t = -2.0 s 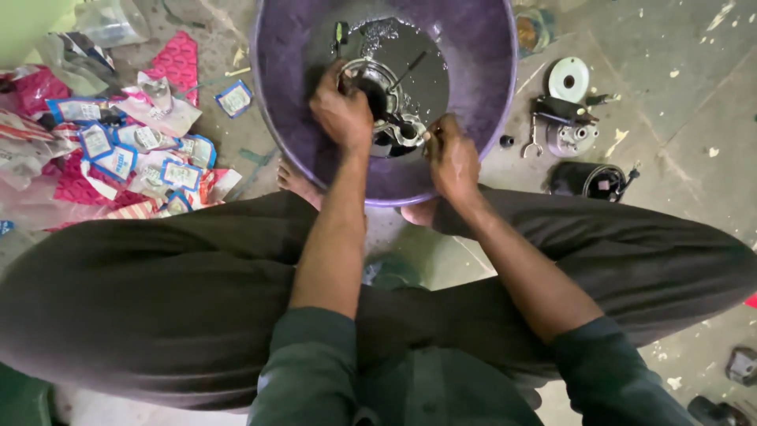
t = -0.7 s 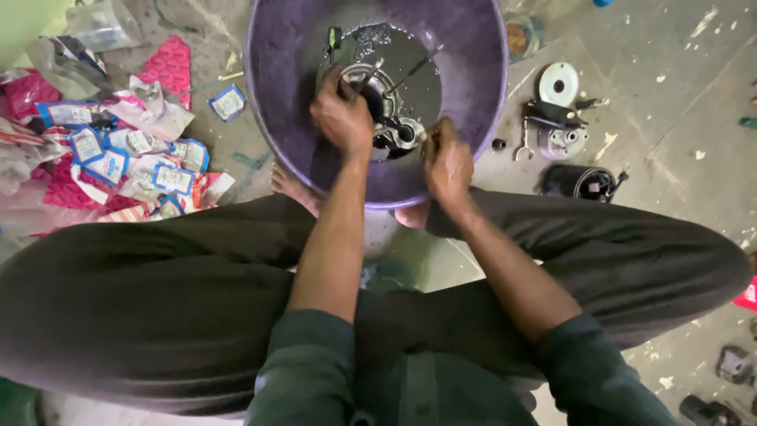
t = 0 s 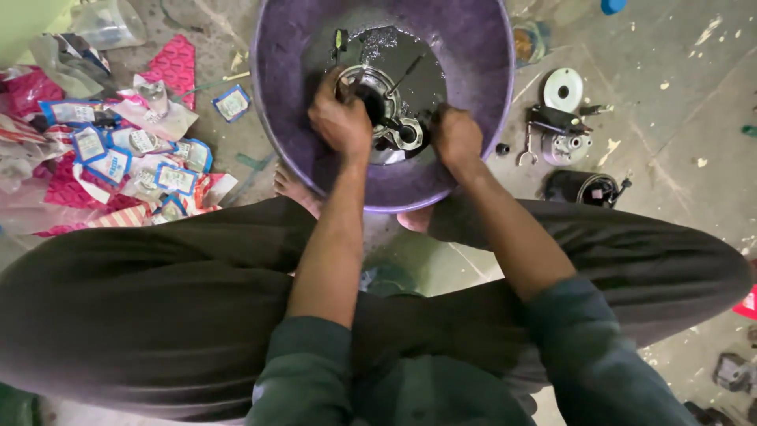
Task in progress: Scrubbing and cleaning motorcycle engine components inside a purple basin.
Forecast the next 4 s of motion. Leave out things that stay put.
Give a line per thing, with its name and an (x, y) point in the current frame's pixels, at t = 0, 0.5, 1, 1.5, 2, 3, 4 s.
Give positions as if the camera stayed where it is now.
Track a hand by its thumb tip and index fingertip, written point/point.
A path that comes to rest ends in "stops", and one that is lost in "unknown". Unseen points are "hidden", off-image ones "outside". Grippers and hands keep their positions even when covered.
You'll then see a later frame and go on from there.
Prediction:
right hand: (441, 122)/(444, 115) (429, 131)/(432, 130) (434, 135)/(435, 122) (423, 134)/(421, 130) (429, 135)/(429, 133) (437, 147)/(423, 121) (431, 142)/(423, 130)

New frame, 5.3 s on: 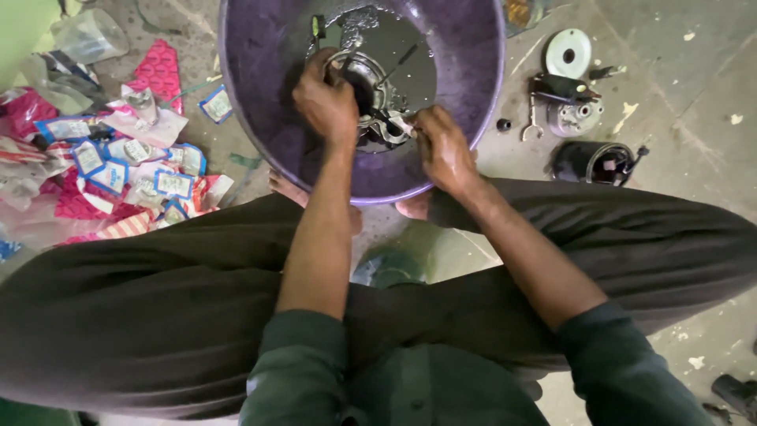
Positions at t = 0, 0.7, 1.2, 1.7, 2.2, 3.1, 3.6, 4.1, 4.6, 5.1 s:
yellow-handled scraper knife: (409, 129) (408, 128) (409, 131) (408, 129) (409, 133) (410, 125) (419, 130) (425, 138) (418, 152) (418, 147)
left hand: (332, 72)/(329, 48) (331, 67)/(328, 48) (331, 69)/(328, 50) (330, 70)/(326, 52) (329, 69)/(325, 53) (330, 73)/(328, 53) (329, 81)/(322, 60) (341, 97)/(332, 68) (347, 92)/(345, 74) (350, 98)/(347, 72)

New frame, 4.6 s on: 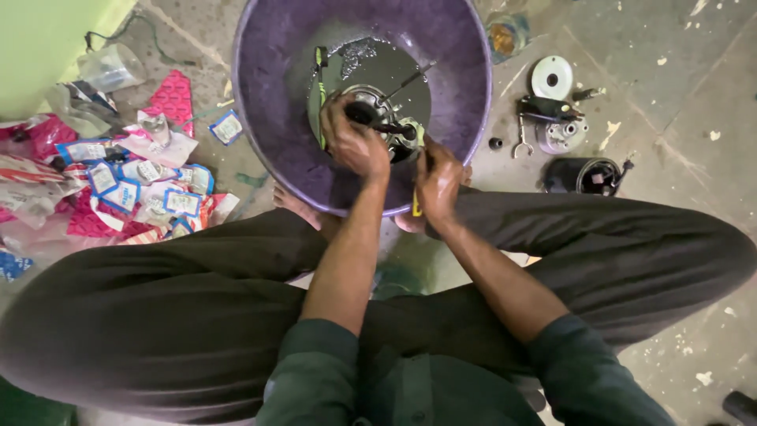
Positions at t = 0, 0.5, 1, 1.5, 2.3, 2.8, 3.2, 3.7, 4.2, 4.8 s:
metal engine housing with long bolts: (373, 117) (373, 115) (374, 118) (376, 118) (375, 114) (385, 110) (376, 104) (385, 109) stops
yellow-handled scraper knife: (419, 168) (418, 163) (416, 150) (417, 148) (402, 145) (439, 134) (432, 122) (422, 105) (410, 102) (403, 111)
left hand: (350, 113)/(348, 96) (352, 118)/(349, 94) (352, 120)/(350, 97) (355, 121)/(352, 94) (356, 118)/(355, 92) (388, 113)/(358, 87) (382, 146)/(352, 124) (392, 147)/(358, 72) (390, 141)/(357, 74) (396, 134)/(357, 71)
right hand: (417, 152)/(421, 136) (419, 144)/(421, 132) (413, 140)/(416, 127) (416, 147)/(416, 135) (412, 146)/(412, 128) (440, 114)/(439, 101) (435, 108)/(434, 104) (426, 105)/(424, 94) (421, 109)/(415, 99) (413, 122)/(406, 109)

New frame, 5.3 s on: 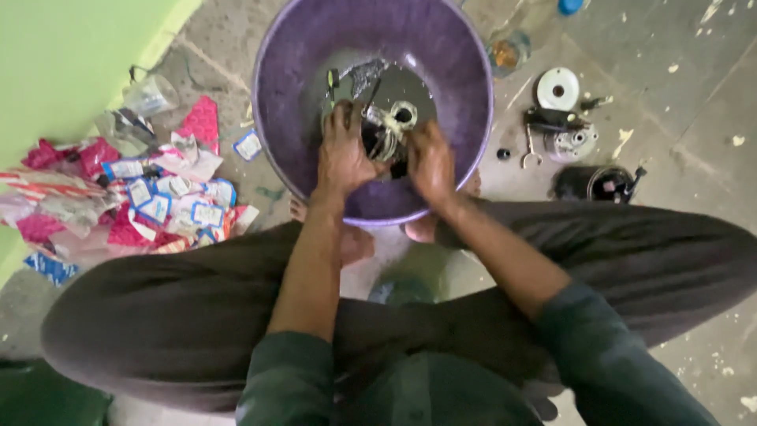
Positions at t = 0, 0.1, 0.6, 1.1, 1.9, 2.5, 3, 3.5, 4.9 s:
metal engine housing with long bolts: (383, 131) (385, 131) (381, 132) (383, 129) (385, 129) (380, 126) (381, 122) (364, 123) (374, 119)
yellow-handled scraper knife: (399, 133) (397, 142) (403, 145) (397, 157) (404, 141) (397, 151) (396, 162) hidden (440, 114)
left hand: (390, 163)/(356, 100) (389, 160)/(358, 101) (385, 165)/(359, 101) (399, 155)/(360, 96) (381, 164)/(359, 97) (383, 161)/(355, 99) (397, 158)/(356, 102) (384, 156)/(330, 94) (387, 145)/(339, 88)
right hand: (414, 149)/(405, 137) (414, 146)/(405, 134) (417, 145)/(411, 137) (413, 155)/(406, 146) (416, 142)/(410, 133) (412, 155)/(407, 148) (409, 161)/(405, 152) (432, 146)/(426, 141) (418, 170)/(400, 157)

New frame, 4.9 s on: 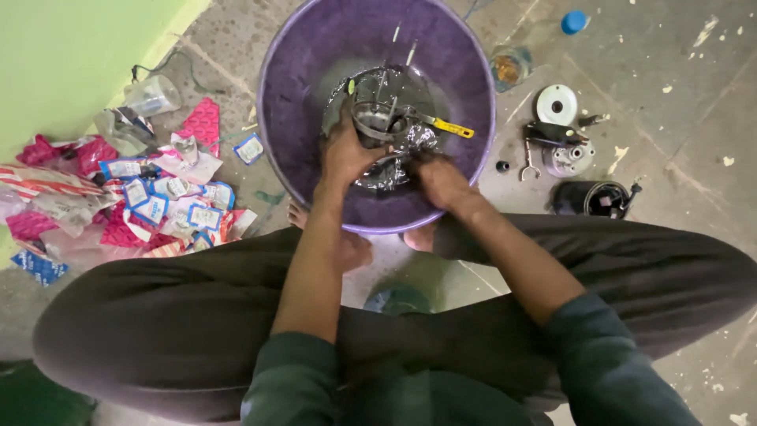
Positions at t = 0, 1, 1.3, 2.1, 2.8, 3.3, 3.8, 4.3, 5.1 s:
metal engine housing with long bolts: (378, 125) (369, 157) (369, 157) (376, 151) (379, 150) (383, 156) (378, 151) (372, 155) (393, 143)
dark scrubbing pad: (414, 163) (392, 151) (383, 158) (395, 139) (391, 149) (394, 138) (391, 145) (411, 152) (412, 149)
left hand: (391, 152)/(343, 94) (365, 113)/(351, 123) (363, 117)/(352, 131) (355, 121)/(352, 142) (357, 122)/(358, 137) (361, 122)/(360, 140) (354, 121)/(356, 132) (351, 117)/(331, 113) (382, 129)/(357, 94)
right hand: (421, 177)/(403, 164) (391, 156)/(393, 140) (379, 156)/(380, 149) (386, 137)/(393, 129) (390, 146)/(389, 138) (395, 141)/(394, 134) (389, 154)/(386, 140) (417, 165)/(411, 159) (411, 156)/(410, 144)

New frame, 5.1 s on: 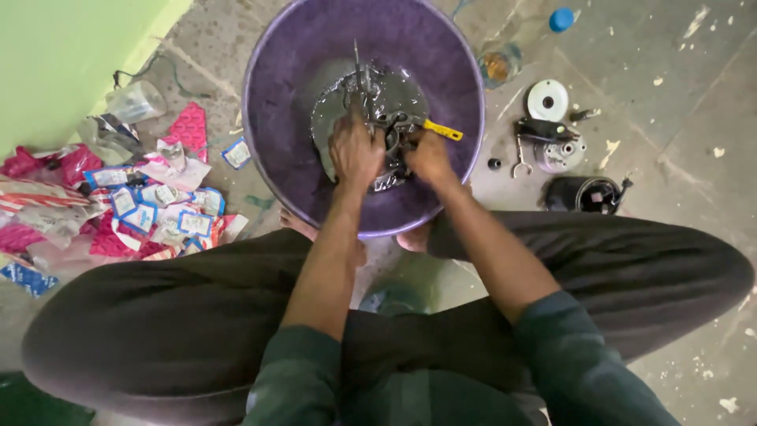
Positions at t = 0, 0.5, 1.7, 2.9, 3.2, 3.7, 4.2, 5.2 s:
metal engine housing with long bolts: (388, 140) (380, 130) (385, 137) (382, 143) (378, 142) (376, 145) (371, 153) (371, 152)
dark scrubbing pad: (408, 144) (403, 138) (404, 142) (402, 141) (404, 133) (419, 140) (396, 131) (399, 127)
left hand: (377, 126)/(350, 92) (380, 135)/(339, 97) (390, 140)/(355, 101) (371, 142)/(348, 106) (373, 135)/(345, 107) (353, 134)/(336, 104) (356, 126)/(352, 109) (355, 128)/(343, 111)
right hand: (407, 151)/(406, 140) (400, 142)/(397, 131) (400, 147)/(398, 130) (399, 147)/(399, 134) (399, 134)/(406, 122) (418, 139)/(418, 127) (390, 132)/(391, 121) (393, 130)/(400, 122)

